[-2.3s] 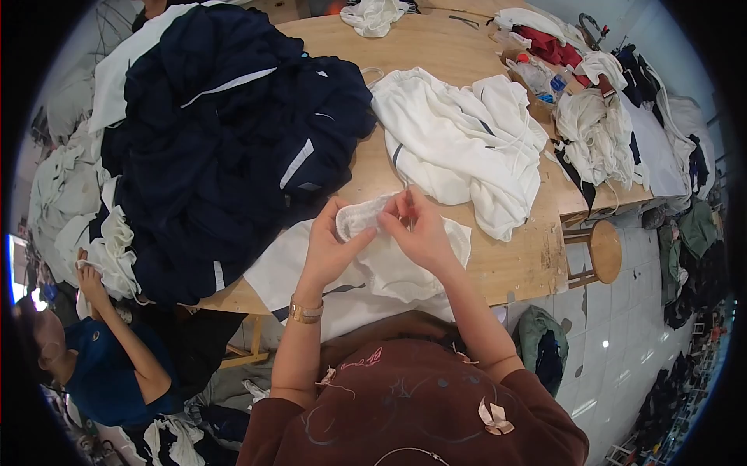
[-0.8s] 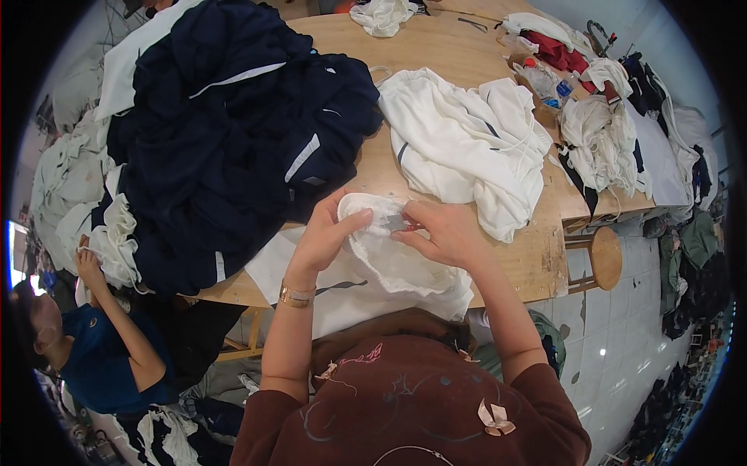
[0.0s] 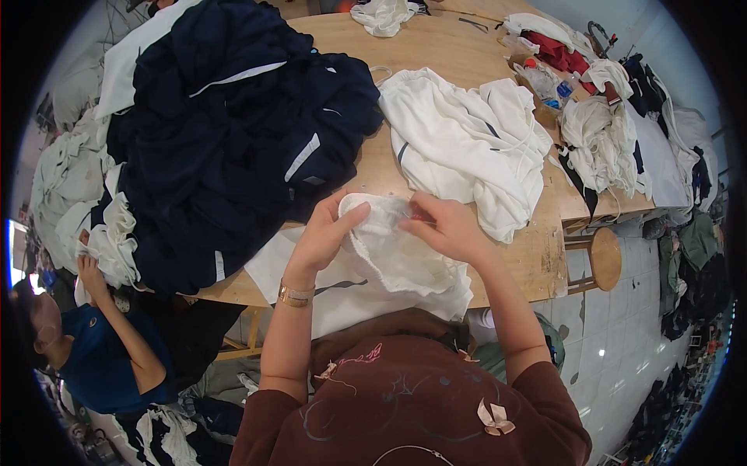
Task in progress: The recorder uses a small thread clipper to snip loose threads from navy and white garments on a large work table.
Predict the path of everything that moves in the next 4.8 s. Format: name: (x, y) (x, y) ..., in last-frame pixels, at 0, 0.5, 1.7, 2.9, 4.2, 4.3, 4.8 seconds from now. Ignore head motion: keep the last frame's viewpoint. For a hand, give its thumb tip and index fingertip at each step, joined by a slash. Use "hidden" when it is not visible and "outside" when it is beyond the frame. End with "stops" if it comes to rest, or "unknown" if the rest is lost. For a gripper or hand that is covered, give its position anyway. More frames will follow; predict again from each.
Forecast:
small red thread clipper: (411, 216) (416, 182) hidden (407, 224) (389, 237) (400, 213) (415, 209)
right hand: (401, 226)/(419, 220) (394, 199)/(402, 211) (415, 213)/(414, 221) (402, 236)/(415, 223) (399, 230)/(391, 217) (404, 215)/(403, 200) (412, 212)/(409, 199)

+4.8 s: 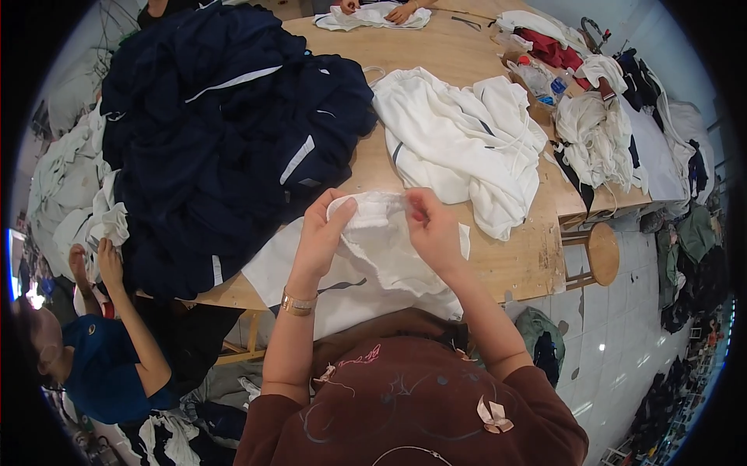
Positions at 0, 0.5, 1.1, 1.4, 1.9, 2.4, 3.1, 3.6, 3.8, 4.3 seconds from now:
small red thread clipper: (410, 209) (381, 235) (415, 202) (404, 226) (405, 228) (407, 227) (405, 228) (399, 212) (434, 186) (390, 244)
left hand: (353, 201)/(355, 208) (367, 208)/(358, 212) (354, 204)/(354, 209) (344, 200)/(347, 208) (352, 202)/(354, 210) (352, 201)/(355, 209) (355, 202)/(357, 210) (362, 204)/(359, 208) stops
right hand: (406, 211)/(403, 198) (396, 234)/(394, 220) (409, 211)/(406, 219) (398, 236)/(415, 230) (396, 243)/(412, 228) (400, 242)/(417, 229) (398, 243)/(415, 228) (387, 223)/(389, 205) (419, 183)/(421, 181) (384, 241)/(382, 227)

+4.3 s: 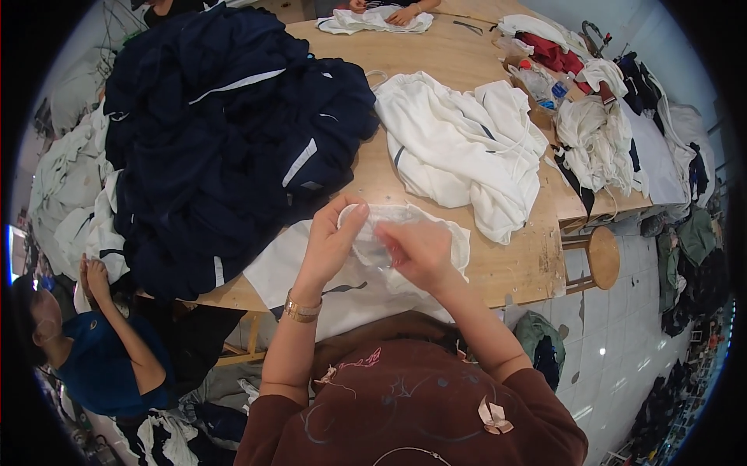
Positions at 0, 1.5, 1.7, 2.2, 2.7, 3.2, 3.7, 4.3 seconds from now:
small red thread clipper: (391, 247) (414, 223) (410, 225) (406, 226) (401, 211) (421, 220) (406, 227) (395, 221)
right hand: (386, 244)/(383, 230) (399, 235)/(418, 226) (398, 238)/(418, 228) (396, 238)/(419, 229) (386, 220)/(399, 219) (409, 237)/(422, 231) (395, 243)/(418, 230) (385, 226)/(399, 216)

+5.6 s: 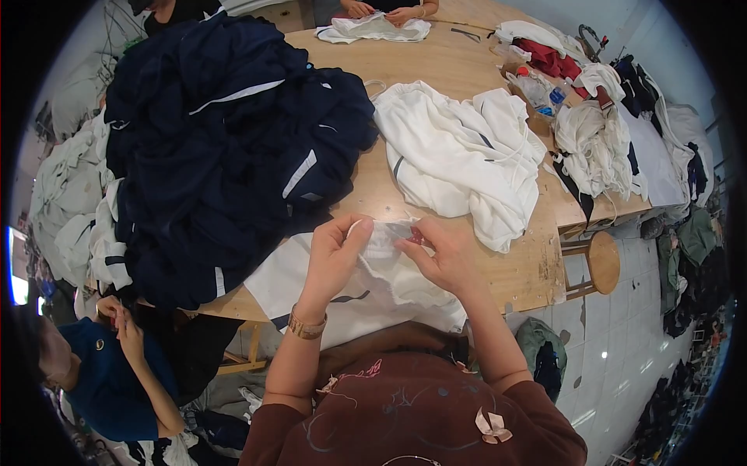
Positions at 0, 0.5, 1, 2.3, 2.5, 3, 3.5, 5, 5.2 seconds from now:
small red thread clipper: (411, 234) (405, 237) (438, 209) (411, 238) (424, 230) (401, 215) (392, 214) (395, 224) (401, 219)
left hand: (369, 224)/(377, 232) (370, 225)/(378, 233) (371, 224)/(379, 234) (366, 222)/(379, 231) (367, 221)/(379, 231) (364, 221)/(371, 217) (364, 223)/(362, 219) (354, 211)/(351, 211) (349, 207)/(349, 208)
right hand: (398, 246)/(417, 241) (396, 250)/(416, 239) (408, 232)/(423, 228) (396, 248)/(416, 245) (409, 237)/(420, 236) (388, 223)/(391, 216) (385, 221)/(387, 210) (387, 228)/(404, 226) (383, 222)/(384, 219)

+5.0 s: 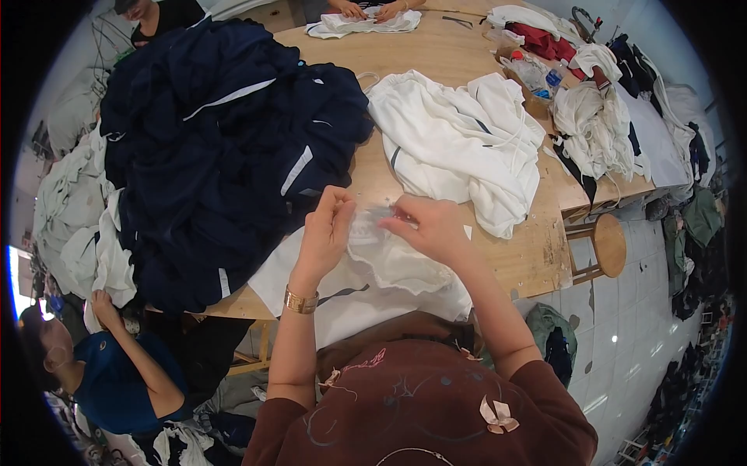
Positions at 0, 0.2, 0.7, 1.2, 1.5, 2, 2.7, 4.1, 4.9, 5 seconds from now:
white garment with navy stripe: (373, 277) (375, 277) (372, 273) (375, 275) (375, 278) (377, 279) (375, 277) (340, 274) stops
small red thread clipper: (393, 214) (399, 209) (396, 183) (400, 206) (393, 203) (393, 206) (387, 228) (392, 216) (388, 211) (390, 210)
left hand: (351, 204)/(349, 204) (347, 201)/(346, 201) (358, 214)/(373, 218) (338, 213)/(351, 203) (353, 221)/(360, 209) (351, 216)/(357, 208) (342, 213)/(359, 209) (357, 220)/(371, 217) stops
right hand: (385, 219)/(403, 216) (381, 213)/(382, 211) (379, 195)/(383, 208) (381, 202)/(379, 204) (380, 212)/(382, 214) (376, 216)/(380, 219) (371, 227)/(379, 225) (374, 223)/(379, 230) (375, 220)/(385, 226) (376, 219)/(385, 226)

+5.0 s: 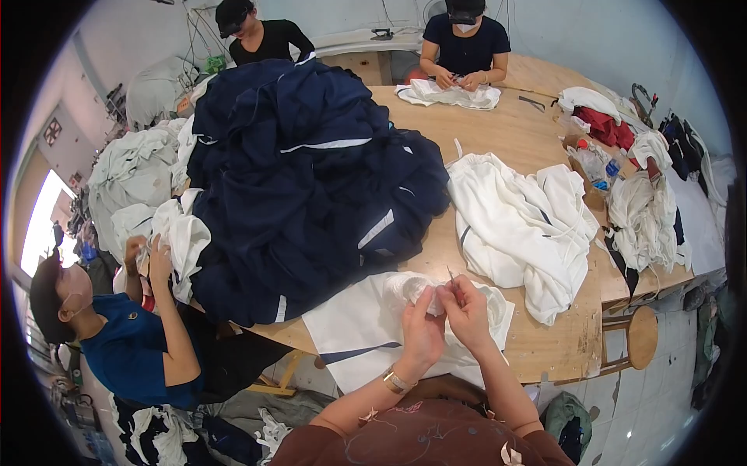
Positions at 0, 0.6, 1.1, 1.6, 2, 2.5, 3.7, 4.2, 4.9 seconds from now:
white garment with navy stripe: (397, 329) (399, 325) (398, 324) (395, 324) (394, 326) (410, 304) (407, 310) stops
small red thread clipper: (454, 284) (573, 274) (604, 289) (563, 277) (566, 278) (566, 279) hidden hidden hidden
left hand: (425, 290)/(433, 285) (418, 285)/(423, 282) (416, 287)/(419, 283) (416, 289)/(419, 285) (417, 289)/(421, 286) (412, 285)/(424, 268) (405, 296)/(402, 301) stops
right hand: (441, 290)/(447, 297) (585, 272)/(568, 269) (622, 287)/(600, 280) (576, 272)/(554, 281) (579, 273)/(558, 283) (577, 272)/(556, 282) (494, 301)/(493, 305) stops

